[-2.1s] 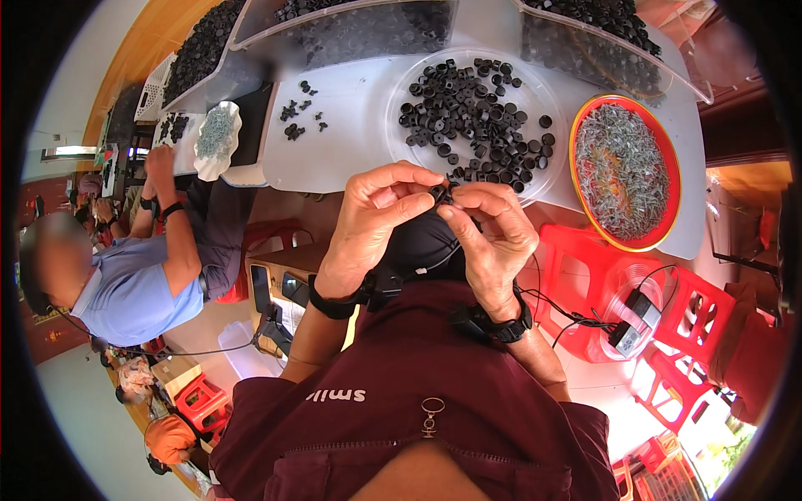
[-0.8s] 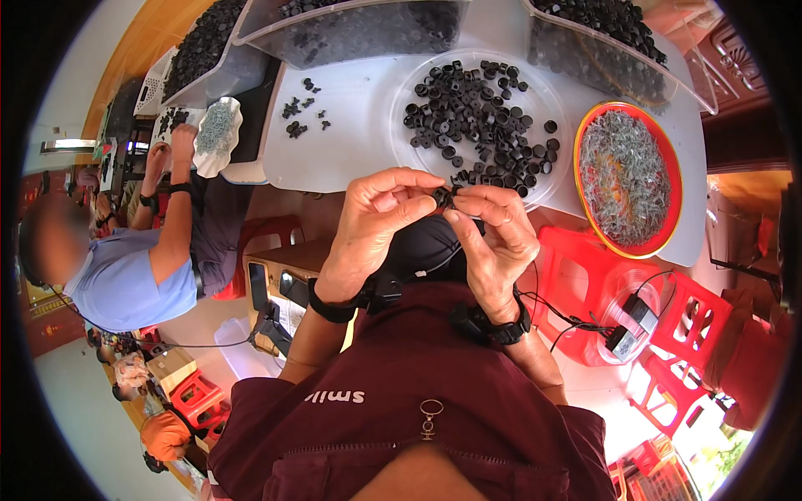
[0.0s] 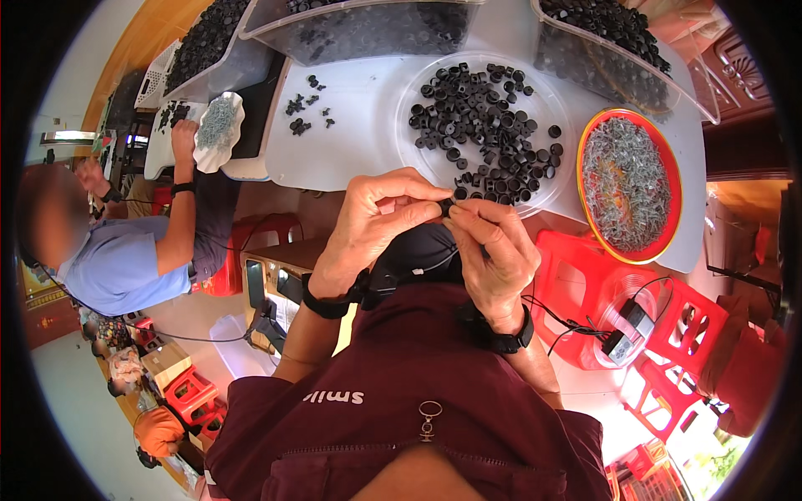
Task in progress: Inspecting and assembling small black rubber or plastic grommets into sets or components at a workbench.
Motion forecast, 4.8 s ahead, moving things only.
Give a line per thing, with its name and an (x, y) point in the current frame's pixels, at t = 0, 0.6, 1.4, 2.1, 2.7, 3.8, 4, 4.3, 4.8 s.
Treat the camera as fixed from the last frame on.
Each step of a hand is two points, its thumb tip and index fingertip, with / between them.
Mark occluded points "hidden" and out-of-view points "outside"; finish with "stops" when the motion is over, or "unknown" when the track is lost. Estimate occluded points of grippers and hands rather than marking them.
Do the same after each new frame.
left hand: (436, 210)/(449, 196) (435, 204)/(444, 198) (435, 206)/(456, 189) (434, 197)/(436, 155) (429, 202)/(442, 188) (431, 194)/(445, 190) (420, 189)/(436, 184) stops
right hand: (451, 220)/(458, 210) (448, 217)/(454, 205) (452, 205)/(461, 194) (613, 53)/(626, 34) (530, 155)/(530, 145) (466, 210)/(466, 201) (596, 179)/(597, 169) (612, 184)/(615, 174) (613, 181)/(615, 169)

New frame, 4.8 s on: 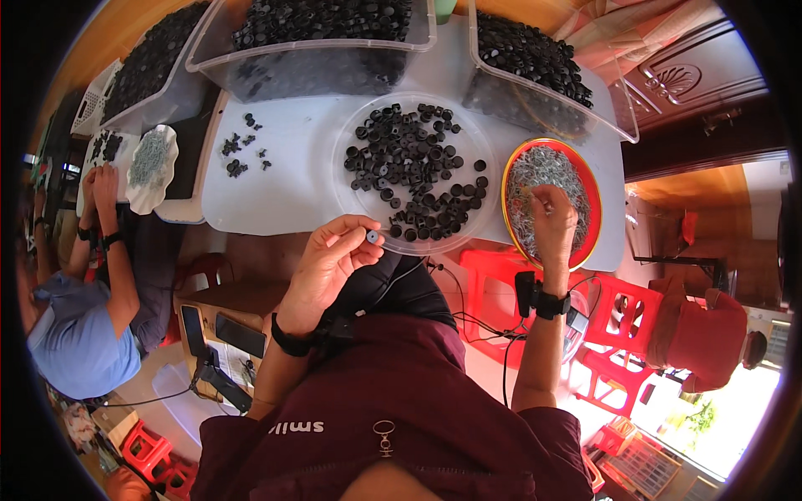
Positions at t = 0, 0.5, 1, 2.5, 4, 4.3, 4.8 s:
small black plastic insert: (372, 235) (369, 236) (366, 238) (391, 247) (443, 244) stops
left hand: (357, 230)/(373, 226) (353, 229)/(370, 225) (351, 230)/(368, 226) (377, 245)/(389, 237) (371, 203)/(378, 188) (385, 225)/(384, 212) (395, 223)/(398, 213)
right hand: (535, 200)/(536, 190) (548, 199)/(552, 189) (551, 200)/(548, 191) (403, 253)/(404, 245) (438, 251)/(448, 244) (433, 253)/(440, 241) (435, 252)/(443, 237)

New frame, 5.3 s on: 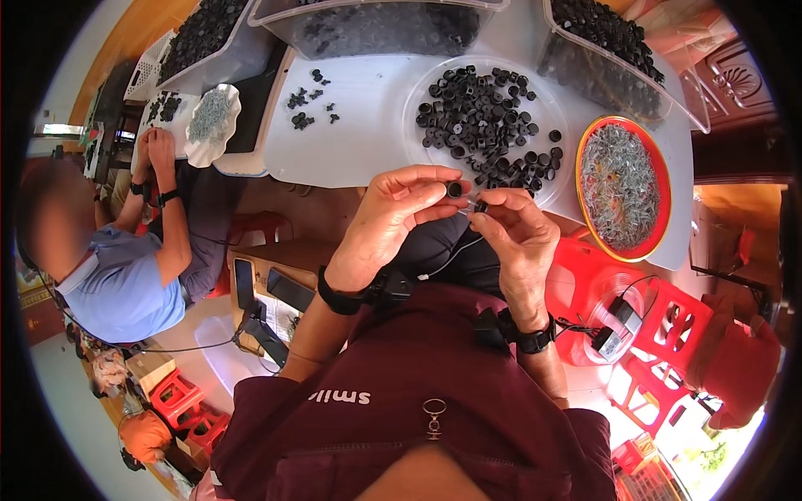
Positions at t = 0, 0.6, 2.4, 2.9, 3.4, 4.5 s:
small black plastic insert: (480, 205) (459, 202) stops
round black plastic cap: (454, 189) (451, 198) (454, 201) (450, 204) (450, 205) (458, 202)
left hand: (439, 184)/(456, 172) (434, 198)/(448, 181) (441, 207)/(452, 187) (438, 215)/(449, 192) (438, 212)/(451, 189) (447, 208)/(461, 189)
right hand: (475, 219)/(485, 198) (460, 216)/(466, 198) (458, 216)/(471, 204) (458, 220)/(470, 209) (458, 217)/(467, 209) (465, 217)/(472, 212)

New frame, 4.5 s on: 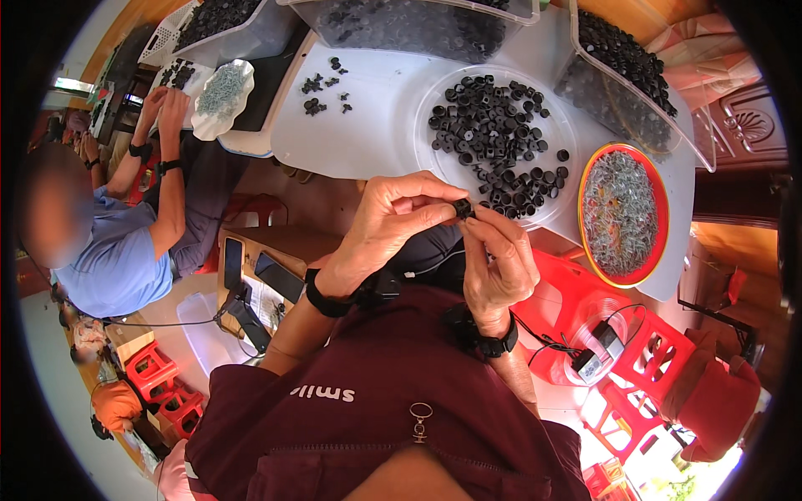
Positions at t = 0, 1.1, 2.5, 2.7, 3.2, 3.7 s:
small black plastic insert: (464, 209) (461, 201) (480, 261) (483, 268) (460, 251) (455, 259)
round black plastic cap: (462, 208) (461, 201) (480, 261) (483, 268) (460, 251) (455, 259)
left hand: (451, 212)/(466, 195) (452, 202)/(460, 197) (465, 262)/(482, 256) (472, 272)/(484, 261) (440, 239)/(466, 234) (442, 250)/(462, 231)
right hand: (466, 223)/(475, 219) (462, 213)/(470, 203) (471, 264)/(488, 256) (474, 273)/(499, 263) (464, 283)/(488, 262) (448, 273)/(455, 246)

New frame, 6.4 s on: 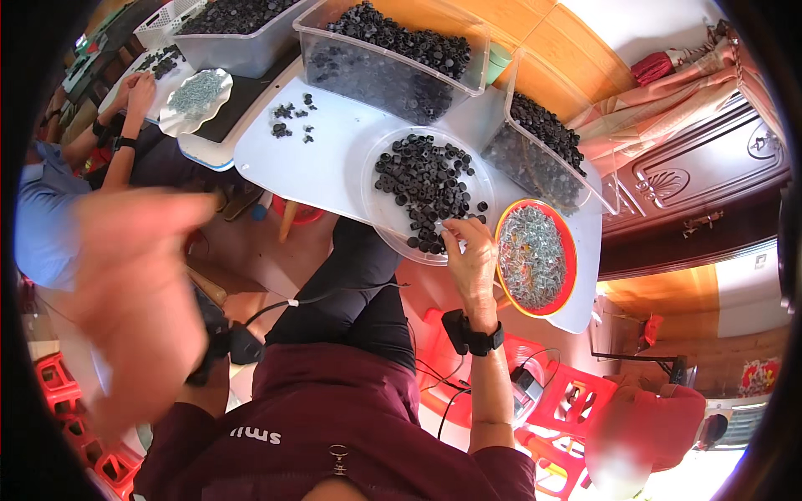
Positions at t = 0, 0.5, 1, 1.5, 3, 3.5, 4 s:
small black plastic insert: hidden hidden hidden hidden (413, 259) (413, 268) (414, 284)
right hand: (454, 235)/(454, 227) (437, 229)/(439, 223) (443, 223)/(446, 213) (419, 250)/(429, 235) (470, 267)/(471, 258) (419, 276)/(426, 264) (418, 286)/(424, 279)

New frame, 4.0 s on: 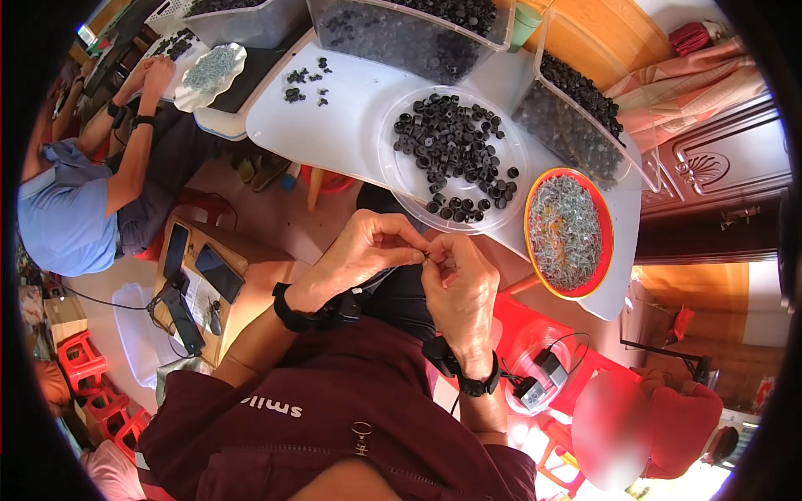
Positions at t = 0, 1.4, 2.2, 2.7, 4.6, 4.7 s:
small black plastic insert: (426, 254) (464, 248) (447, 245) (442, 243) (424, 242) (424, 242)
round black plastic cap: hidden (435, 189) (407, 204) (414, 227) (416, 235) (416, 235)
left hand: (419, 261)/(427, 249) (432, 197)/(441, 182) (416, 214)/(416, 201) (401, 221)/(416, 214) (407, 248)/(418, 224) (407, 247)/(418, 224)
right hand: (430, 257)/(437, 249) (456, 255)/(465, 242) (452, 250)/(453, 237) (434, 257)/(451, 239) (419, 256)/(432, 239) (419, 255)/(431, 238)

